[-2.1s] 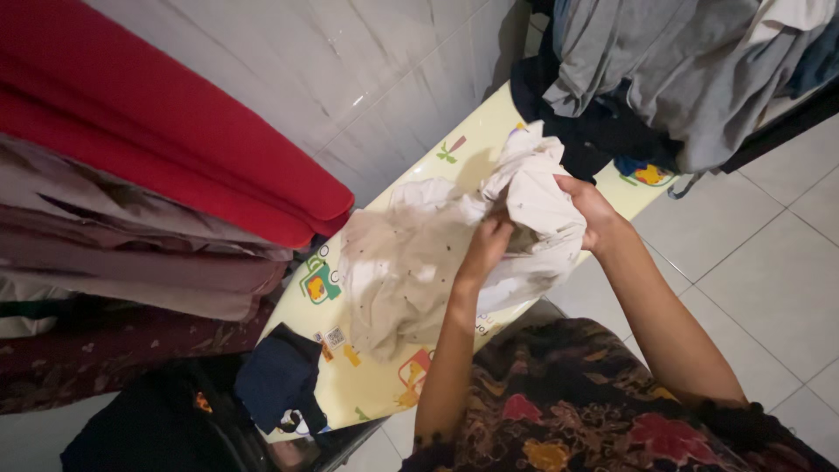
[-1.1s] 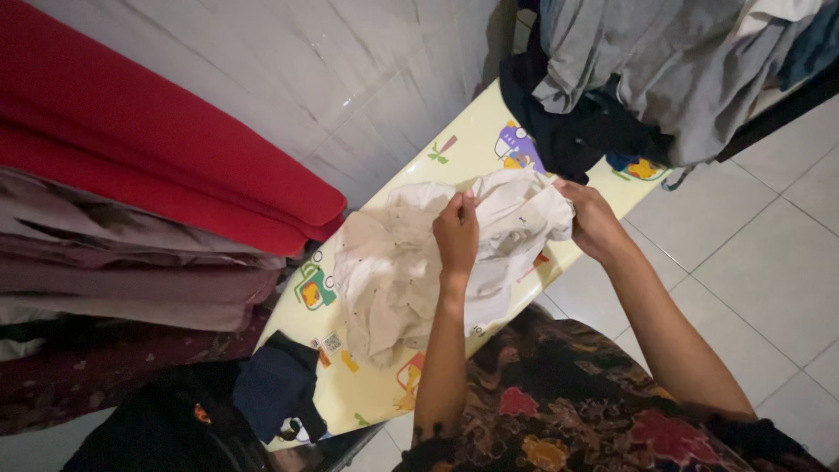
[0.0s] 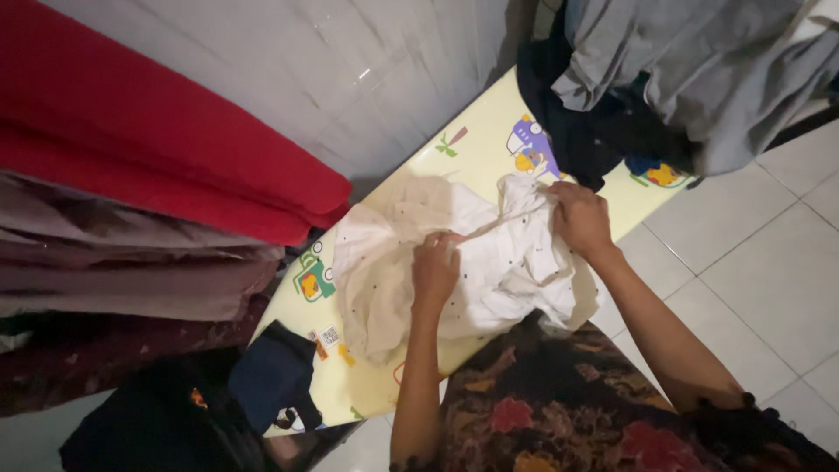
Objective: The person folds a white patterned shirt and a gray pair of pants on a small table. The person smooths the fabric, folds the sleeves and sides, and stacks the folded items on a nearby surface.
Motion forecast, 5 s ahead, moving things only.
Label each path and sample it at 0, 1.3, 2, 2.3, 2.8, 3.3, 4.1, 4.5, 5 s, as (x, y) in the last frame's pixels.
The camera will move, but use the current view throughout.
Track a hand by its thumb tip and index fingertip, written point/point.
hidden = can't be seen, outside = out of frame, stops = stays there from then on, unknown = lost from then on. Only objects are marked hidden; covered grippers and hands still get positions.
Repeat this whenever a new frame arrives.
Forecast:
white patterned shirt: (461, 262) (485, 174) (455, 216) (438, 235) (459, 256) (442, 246) (427, 258) (419, 265) (427, 248)
left hand: (456, 255)/(458, 239) (388, 270)/(393, 253) (444, 332)/(439, 327) (383, 352)/(385, 349) (366, 356)/(374, 355) (332, 354)/(298, 368) (347, 373)/(355, 366) (363, 369)/(352, 363) (356, 370)/(350, 369)
right hand: (562, 211)/(550, 192) (478, 276)/(462, 260) (507, 239)/(530, 218) (470, 267)/(466, 274) (585, 149)/(595, 143) (512, 177)/(524, 177) (550, 189)/(573, 184) (551, 179)/(560, 170) (538, 121)/(534, 108)

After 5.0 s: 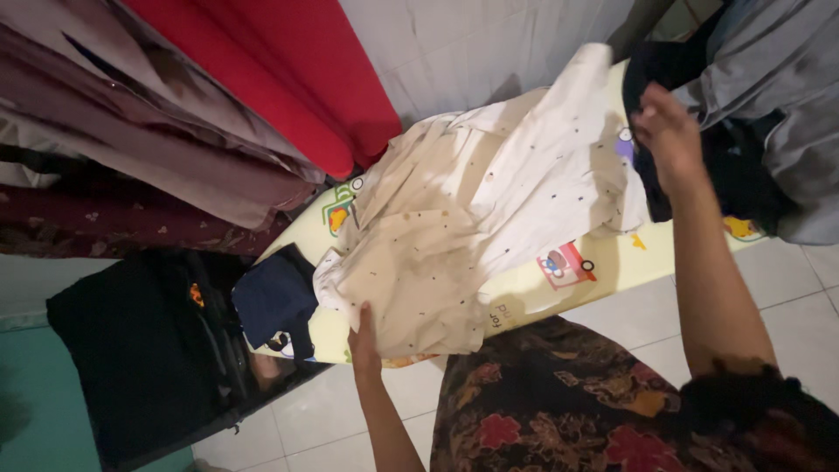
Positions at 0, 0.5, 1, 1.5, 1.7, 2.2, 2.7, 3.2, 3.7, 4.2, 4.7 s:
white patterned shirt: (478, 210) (475, 204) (495, 196) (510, 222) (505, 224) (502, 216) (493, 194) (502, 186) (489, 201) (499, 212) (505, 206)
left hand: (366, 306)/(356, 303) (336, 283)/(350, 273) (364, 310)/(339, 316) (374, 329)/(343, 335) (327, 310)/(310, 306) (349, 220)/(322, 210) (411, 261)/(428, 249) (395, 296)/(403, 285) (357, 292)/(360, 269) (328, 279)/(335, 264) (348, 286)/(347, 264)
right hand: (646, 115)/(645, 100) (599, 132)/(611, 143) (676, 182)/(677, 192) (695, 235)/(724, 221) (589, 225)/(595, 199) (530, 251)/(528, 225) (413, 197)/(416, 184) (429, 172)/(432, 163) (451, 65)/(446, 63) (559, 179)/(564, 188) (597, 134)/(604, 116)

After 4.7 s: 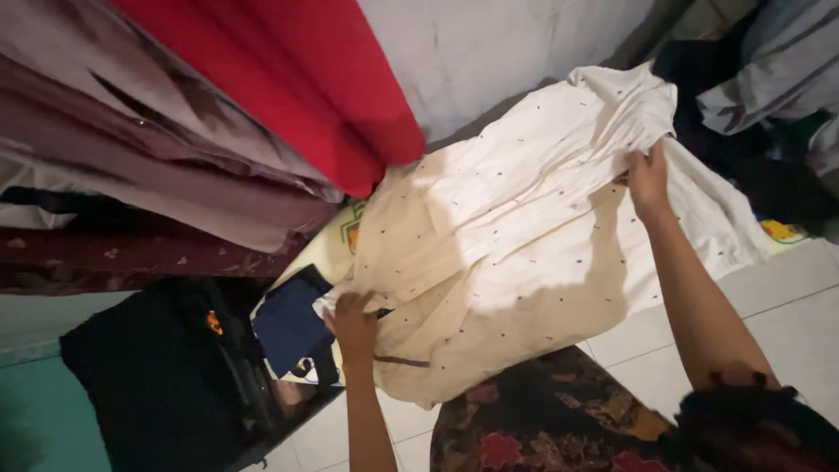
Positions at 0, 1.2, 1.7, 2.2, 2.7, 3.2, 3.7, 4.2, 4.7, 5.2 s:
left hand: (371, 315)/(369, 291) (429, 353)/(422, 326) (437, 343)/(433, 338) (459, 351)/(452, 343) (443, 312)/(444, 313) (444, 300)/(439, 304) (450, 299)/(439, 303) (441, 299)/(435, 299) (438, 295)/(434, 278) (434, 293)/(433, 283)
right hand: (635, 153)/(640, 134) (594, 220)/(592, 205) (480, 300)/(474, 298) (440, 297)/(439, 290) (439, 285)/(438, 277) (451, 296)/(452, 289) (448, 299)/(444, 290) (444, 303)/(442, 290) (446, 296)/(439, 286) (438, 295)/(436, 290)

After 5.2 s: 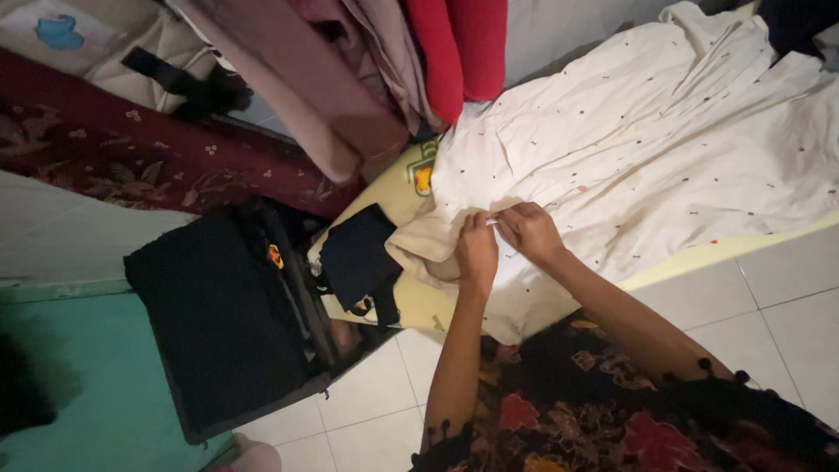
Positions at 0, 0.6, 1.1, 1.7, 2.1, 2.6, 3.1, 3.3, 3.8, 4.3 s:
left hand: (488, 227)/(488, 216) (541, 241)/(541, 226) (527, 225)/(523, 228) (526, 217)/(520, 221) (527, 214)/(524, 217) (537, 214)/(536, 211) (527, 206)/(527, 195) (522, 208)/(523, 199) (523, 203)/(521, 189) (539, 250)/(520, 209)
right hand: (498, 224)/(496, 218) (545, 222)/(542, 202) (533, 215)/(524, 210) (535, 216)/(535, 208) (534, 216)/(536, 207) (541, 213)/(539, 205) (541, 203)/(536, 195) (539, 206)/(534, 199) (531, 202)/(539, 198) (588, 228)/(591, 202)

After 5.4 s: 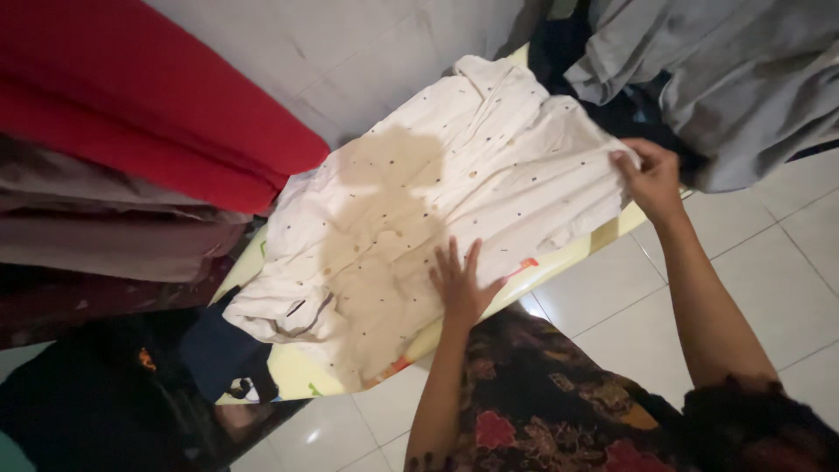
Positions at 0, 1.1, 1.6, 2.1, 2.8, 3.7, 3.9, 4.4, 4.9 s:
white patterned shirt: (426, 210) (439, 224) (438, 226) (364, 175) (430, 218) (424, 221) (431, 221) stops
left hand: (506, 281)/(478, 241) (350, 364)/(319, 376) (322, 368)/(335, 374) (147, 297)/(163, 275) (348, 386)/(333, 387) (360, 304)/(342, 292) (362, 285)/(334, 278) (311, 292)/(297, 289) (405, 271)/(367, 249)
right hand: (612, 160)/(611, 153) (489, 300)/(492, 309) (572, 243)/(560, 243) (567, 43)/(561, 34) (592, 216)/(619, 203) (479, 243)/(473, 219) (453, 259)/(439, 237) (501, 180)/(494, 159) (502, 146)/(498, 136)

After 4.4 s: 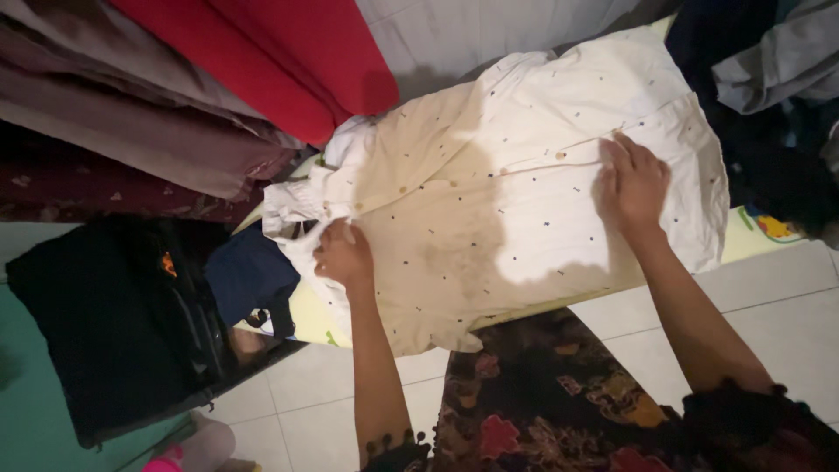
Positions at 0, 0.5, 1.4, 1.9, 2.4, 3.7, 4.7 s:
white patterned shirt: (505, 190) (509, 189) (504, 197) (505, 203) (494, 166) (496, 160) (498, 188)
left hand: (355, 229)/(341, 222) (461, 237)/(428, 202) (390, 307)/(354, 307) (384, 337)/(387, 349) (319, 255)/(341, 238) (343, 282)/(322, 281) (362, 295)/(330, 281)
right hand: (606, 170)/(606, 143) (616, 130)/(615, 117) (567, 284)/(555, 256) (620, 283)/(617, 278) (712, 163)/(718, 157) (603, 234)/(601, 238) (660, 232)/(659, 208)

